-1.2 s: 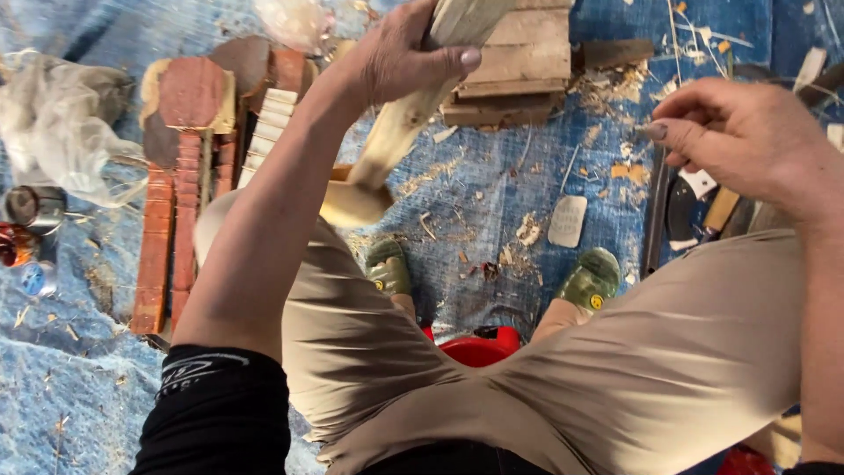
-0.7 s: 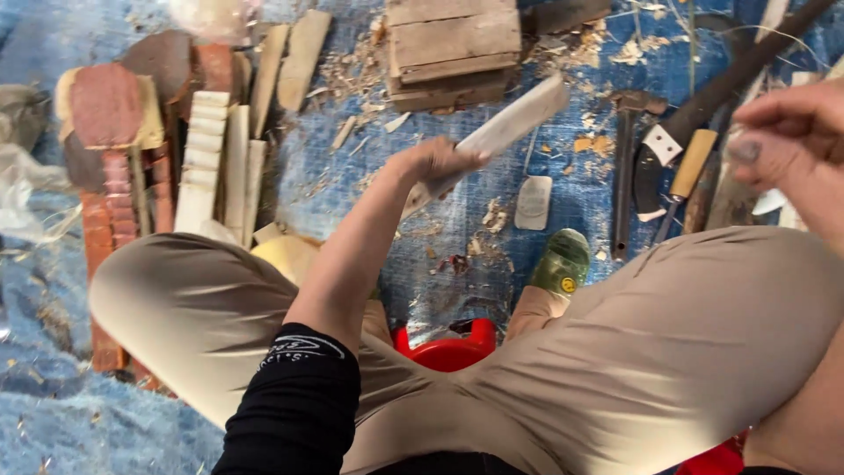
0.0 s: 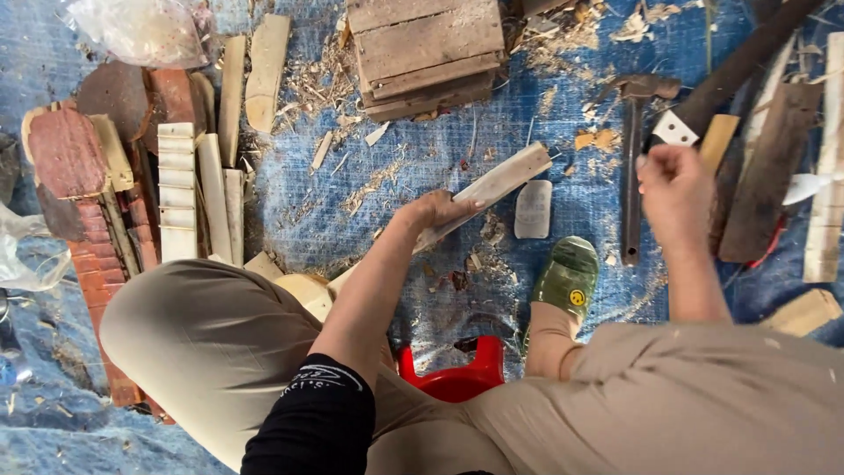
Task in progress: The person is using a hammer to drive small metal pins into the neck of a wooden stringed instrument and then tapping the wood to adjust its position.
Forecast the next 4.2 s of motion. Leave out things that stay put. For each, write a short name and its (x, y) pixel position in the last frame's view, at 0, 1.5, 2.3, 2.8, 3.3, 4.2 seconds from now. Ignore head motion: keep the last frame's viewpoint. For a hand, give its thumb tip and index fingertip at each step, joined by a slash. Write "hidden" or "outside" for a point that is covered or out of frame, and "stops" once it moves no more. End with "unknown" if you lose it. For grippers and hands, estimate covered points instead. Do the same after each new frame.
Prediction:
pale wooden stringed instrument: (433, 232) (404, 257) stops
metal claw hammer: (633, 152) (591, 198) (561, 202) (561, 200) (568, 204) (560, 216)
left hand: (483, 205)/(457, 216) (474, 222)/(451, 210) (476, 229)/(454, 209) stops
right hand: (643, 164)/(651, 160) (569, 206)/(582, 208) (541, 195)/(562, 208) (539, 196)/(561, 208) (550, 204)/(569, 215) (545, 210)/(567, 223)

